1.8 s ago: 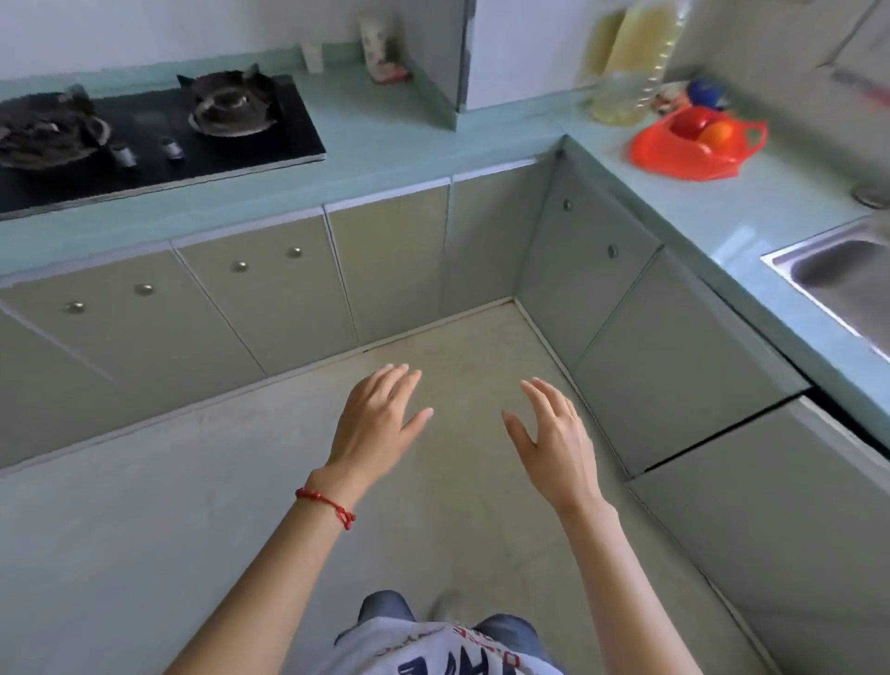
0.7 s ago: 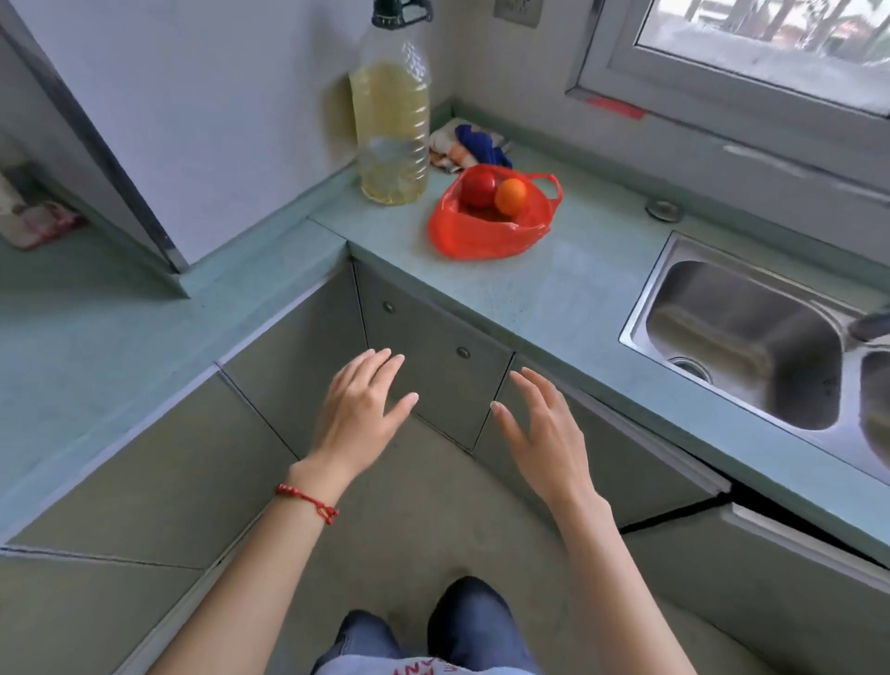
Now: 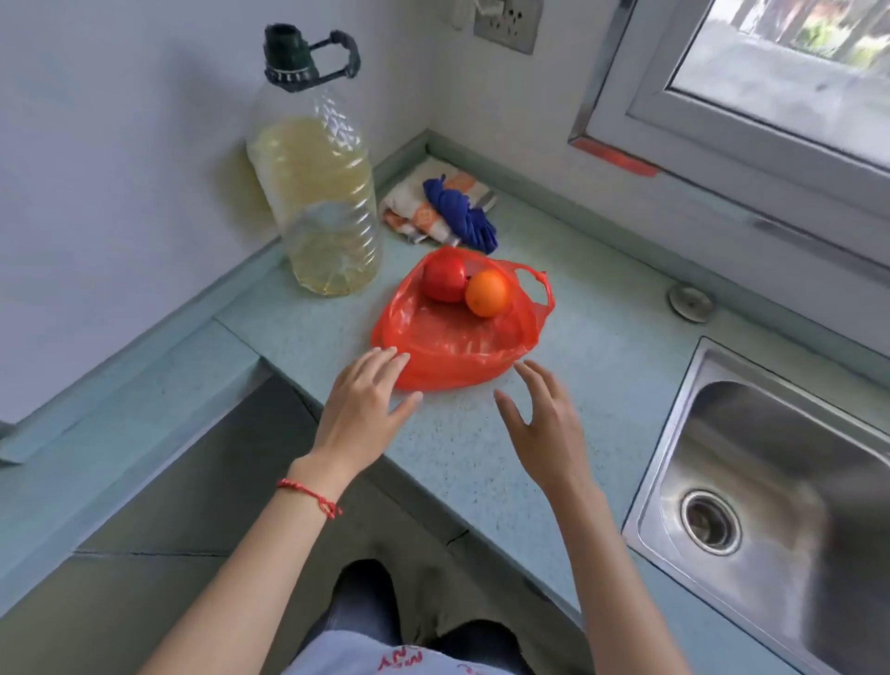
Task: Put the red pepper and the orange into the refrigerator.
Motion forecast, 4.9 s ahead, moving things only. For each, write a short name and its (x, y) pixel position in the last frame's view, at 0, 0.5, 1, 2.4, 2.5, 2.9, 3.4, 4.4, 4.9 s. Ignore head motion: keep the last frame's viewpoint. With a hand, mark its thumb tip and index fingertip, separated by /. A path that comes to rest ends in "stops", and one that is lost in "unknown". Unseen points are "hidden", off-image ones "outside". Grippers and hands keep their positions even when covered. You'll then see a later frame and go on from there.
red bell pepper: (444, 277) (444, 277) (451, 275) (510, 317) (529, 345) (651, 576) outside hidden hidden
orange: (487, 294) (487, 294) (486, 286) (578, 362) (605, 403) outside outside hidden hidden
left hand: (421, 390)/(401, 354) (443, 297)/(440, 270) (458, 283)/(459, 254) (519, 311)/(515, 286) (538, 339)/(538, 313) (673, 577)/(680, 543) outside unknown
right hand: (498, 392)/(514, 360) (473, 301)/(492, 283) (478, 283)/(504, 266) (571, 352)/(609, 351) (596, 389)/(638, 395) outside outside unknown

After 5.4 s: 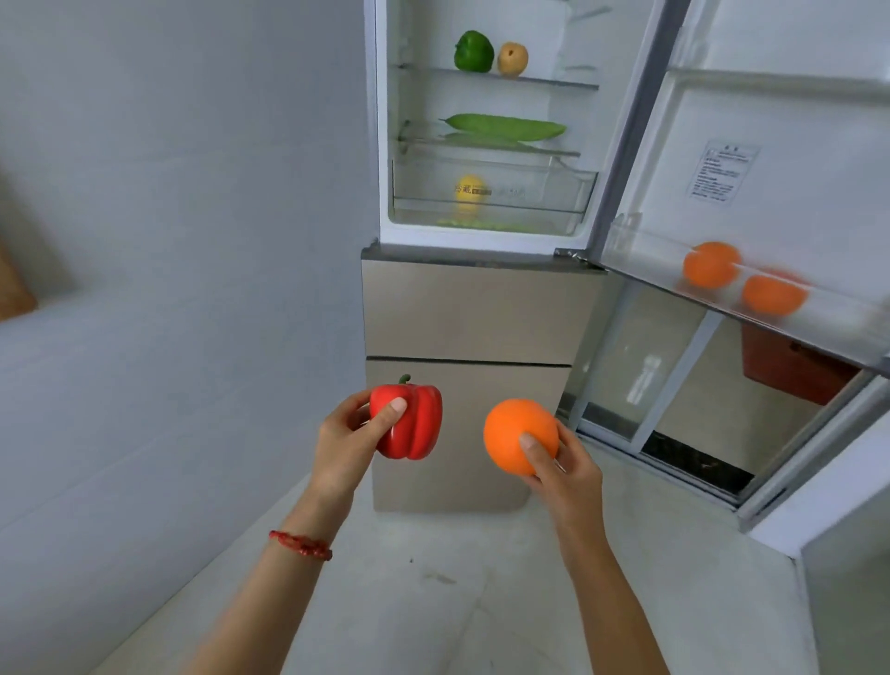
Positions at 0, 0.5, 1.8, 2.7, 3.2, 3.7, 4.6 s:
red bell pepper: (406, 420) (446, 275) (451, 39) (439, 47) stops
orange: (521, 437) (527, 276) (528, 102) (530, 106) (531, 116) (562, 131) (829, 228)
left hand: (401, 398)/(394, 387) (444, 256)/(435, 251) (460, 26)/(435, 16) (452, 39)/(421, 20) (473, 49)/(461, 30) (532, 108)/(531, 91) (701, 221)/(692, 238)
right hand: (519, 436)/(542, 413) (529, 278)/(542, 265) (533, 100)/(542, 96) (535, 106)/(542, 99) (536, 116)/(545, 109) (566, 133)/(589, 123) (833, 224)/(868, 215)

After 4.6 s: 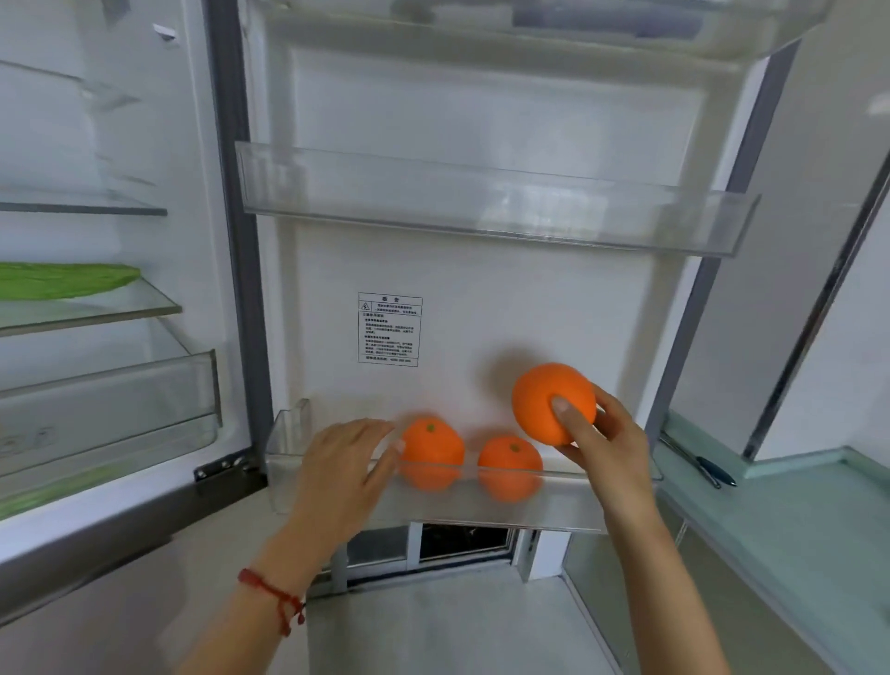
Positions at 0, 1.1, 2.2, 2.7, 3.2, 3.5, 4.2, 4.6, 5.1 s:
orange: (553, 404) (567, 452) (533, 465) hidden hidden hidden hidden hidden hidden
clear plastic fridge drawer: (97, 425) (97, 425) (97, 425) (97, 425) (97, 425) (97, 425) outside outside outside
left hand: (408, 434)/(398, 429) (404, 434)/(396, 449) (249, 517)/(256, 486) outside outside outside outside outside outside
right hand: (556, 398)/(576, 375) (548, 432)/(578, 448) (355, 523)/(369, 479) (154, 579)/(173, 520) (66, 490)/(73, 489) (57, 465)/(52, 479) (64, 427)/(49, 445) (56, 403)/(44, 420) (54, 390)/(43, 407)

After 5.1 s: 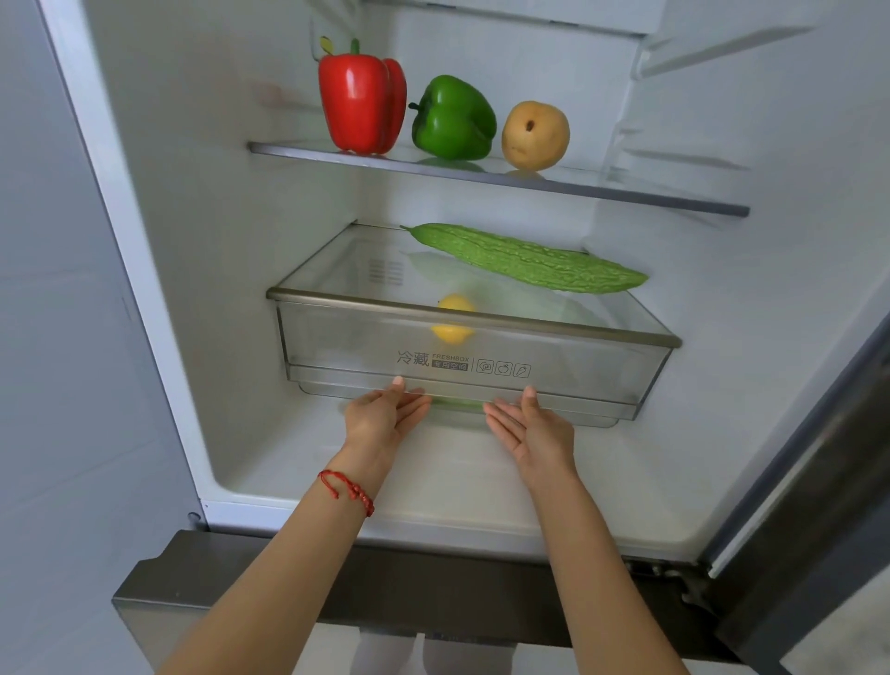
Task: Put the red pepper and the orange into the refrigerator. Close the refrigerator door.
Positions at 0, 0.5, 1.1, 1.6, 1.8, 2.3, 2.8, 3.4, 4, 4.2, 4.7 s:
left hand: (403, 379)/(411, 390) (404, 389)/(411, 399) (393, 559)/(382, 516) outside outside outside unknown
right hand: (521, 386)/(507, 399) (526, 401)/(514, 408) (489, 581)/(507, 531) outside outside unknown

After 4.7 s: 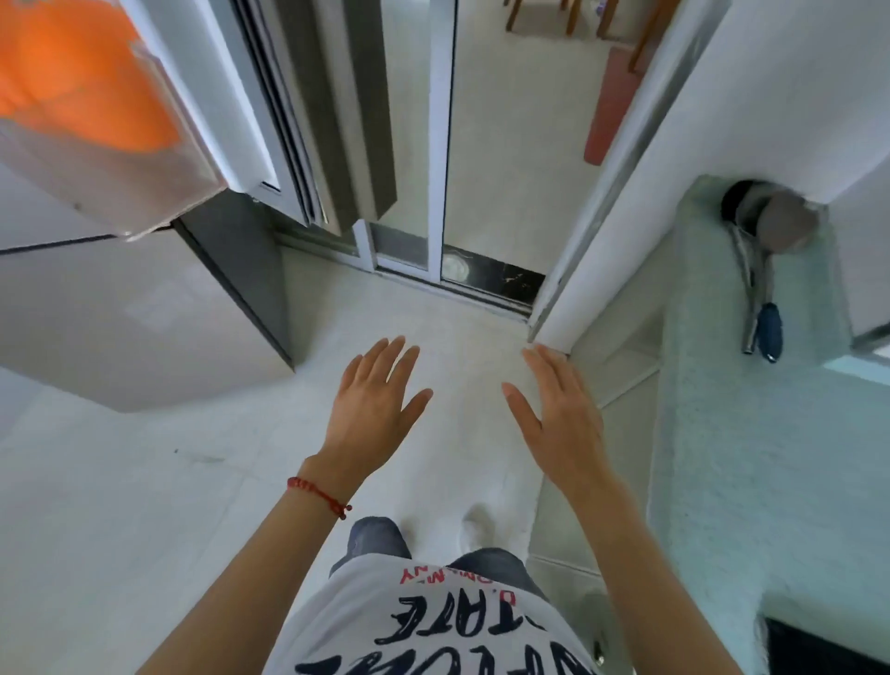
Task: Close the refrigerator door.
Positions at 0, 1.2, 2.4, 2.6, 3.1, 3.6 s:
upper refrigerator door: (222, 97) (237, 17) outside outside outside outside
left hand: (430, 388)/(408, 355) (314, 353)/(261, 332) outside outside outside outside
right hand: (505, 380)/(522, 351) (357, 180)/(373, 153) outside outside outside outside

